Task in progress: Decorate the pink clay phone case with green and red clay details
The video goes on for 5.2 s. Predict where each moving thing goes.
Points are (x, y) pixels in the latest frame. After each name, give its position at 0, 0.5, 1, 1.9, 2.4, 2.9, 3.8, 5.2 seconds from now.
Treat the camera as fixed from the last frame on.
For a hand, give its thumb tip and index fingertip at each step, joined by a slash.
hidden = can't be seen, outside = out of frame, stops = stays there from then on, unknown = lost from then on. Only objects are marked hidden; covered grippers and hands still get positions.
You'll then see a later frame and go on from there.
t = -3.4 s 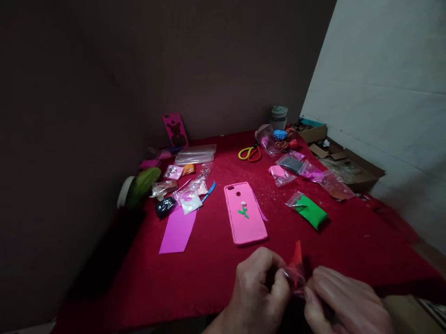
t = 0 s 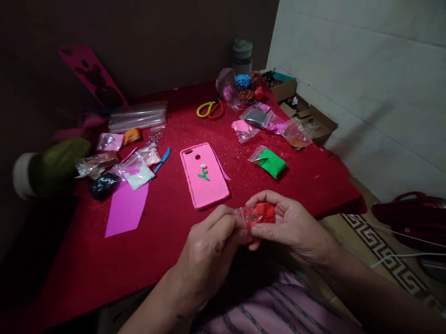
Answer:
bag of red clay: (259, 217) (260, 217) (259, 215) (259, 215) (264, 196) stops
small red clay piece: hidden hidden hidden (232, 221) (225, 222) (232, 224) (238, 236) hidden
left hand: (243, 229)/(247, 236) (246, 231)/(254, 233) (245, 229)/(250, 233) (230, 220)/(232, 225) (225, 217)/(232, 224) (230, 224)/(234, 223) (235, 241)/(240, 233) (207, 229)/(206, 235)
right hand: (248, 232)/(250, 208) (248, 233)/(249, 209) (249, 231)/(250, 211) (250, 227)/(254, 208) (258, 196)/(257, 180) (253, 228)/(246, 234) (237, 235)/(242, 248) (228, 229)/(225, 241)

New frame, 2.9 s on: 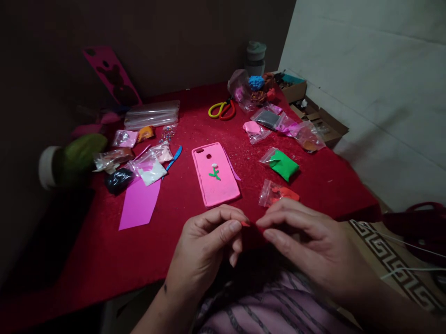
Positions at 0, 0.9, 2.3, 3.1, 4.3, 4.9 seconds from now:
small red clay piece: (245, 224) (252, 235) hidden (217, 230) hidden hidden
left hand: (244, 223)/(248, 222) (249, 240)/(255, 232) (222, 226)/(221, 232) (221, 230)/(224, 226) (214, 226)/(219, 235) (192, 216)/(190, 218)
right hand: (268, 229)/(260, 234) (251, 234)/(256, 248) (241, 228)/(238, 240) (242, 229)/(239, 240) stops

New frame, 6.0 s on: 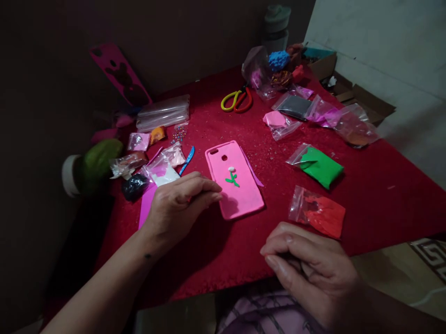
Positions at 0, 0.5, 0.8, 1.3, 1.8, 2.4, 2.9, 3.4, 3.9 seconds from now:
left hand: (218, 194)/(219, 195) (208, 196)/(209, 198) (210, 198)/(212, 198) (153, 183)/(149, 185) (151, 232)/(155, 225) (143, 236)/(146, 232) (134, 239)/(133, 232) (131, 238)/(133, 235) (129, 240)/(130, 237)
right hand: (271, 255)/(265, 267) (264, 240)/(256, 247) (258, 245)/(263, 253) (262, 242)/(265, 262) (261, 252)/(264, 266) (264, 251)/(264, 256) stops

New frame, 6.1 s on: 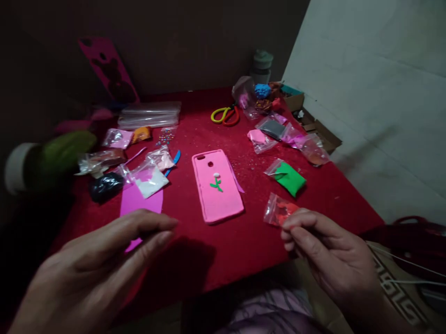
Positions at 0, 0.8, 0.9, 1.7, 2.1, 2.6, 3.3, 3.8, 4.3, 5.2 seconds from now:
bag of red clay: (281, 211) (281, 211) (281, 211) (289, 224) (283, 230) (281, 234) (282, 237) (278, 241) (277, 244) (275, 257)
left hand: (179, 246)/(178, 230) (290, 267)/(303, 270) (289, 266)/(301, 273) (265, 214)/(267, 219) (259, 219)/(265, 221) (258, 222)/(263, 226) (261, 235)/(266, 241) (263, 239)/(263, 246) (258, 234)/(256, 245) (254, 241)/(259, 243)
right hand: (288, 231)/(282, 236) (295, 266)/(290, 298) (295, 268)/(289, 296) (282, 233)/(287, 198) (275, 242)/(281, 203) (275, 244)/(279, 211) (276, 241)/(275, 214) (273, 243)/(263, 223) (272, 243)/(263, 219) (277, 255)/(268, 263)

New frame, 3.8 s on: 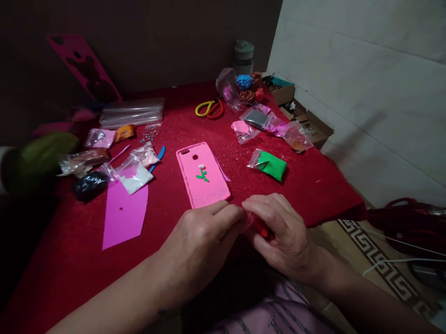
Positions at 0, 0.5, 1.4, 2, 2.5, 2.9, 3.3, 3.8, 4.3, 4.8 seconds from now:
bag of red clay: (256, 224) (255, 226) (250, 235) (252, 235) (254, 235) (263, 221) (261, 216) (257, 207) (254, 198) (254, 198)
small red clay piece: hidden hidden hidden hidden hidden (230, 207) (234, 206) (238, 209) (242, 214) (245, 218)
left hand: (241, 222)/(243, 229) (237, 218)/(237, 228) (233, 225)/(237, 226) (240, 228)/(244, 232) (242, 218)/(238, 231) (230, 206)/(232, 211) (233, 209)/(241, 208) (236, 209)/(240, 210) (239, 216)/(250, 217) (242, 222)/(250, 220)
right hand: (255, 226)/(240, 207) (253, 227)/(239, 202) (252, 234)/(243, 242) (247, 217)/(241, 224) (250, 213)/(242, 221) (260, 203)/(252, 210) (260, 206)/(247, 205) (241, 214)/(244, 226) (239, 211)/(248, 228) (243, 218)/(244, 227)

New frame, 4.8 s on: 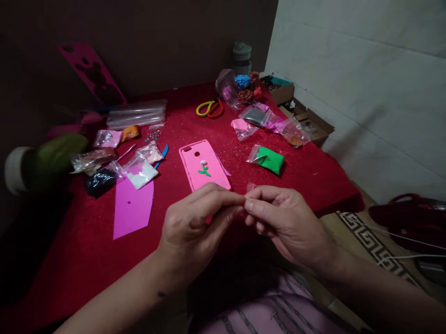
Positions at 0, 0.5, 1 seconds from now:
small red clay piece: (243, 204) (222, 201) (219, 200)
left hand: (240, 208)/(247, 206) (223, 200)/(234, 198) (221, 199)/(233, 201)
right hand: (241, 204)/(242, 212) (267, 184)/(264, 184) (285, 178)/(283, 176)

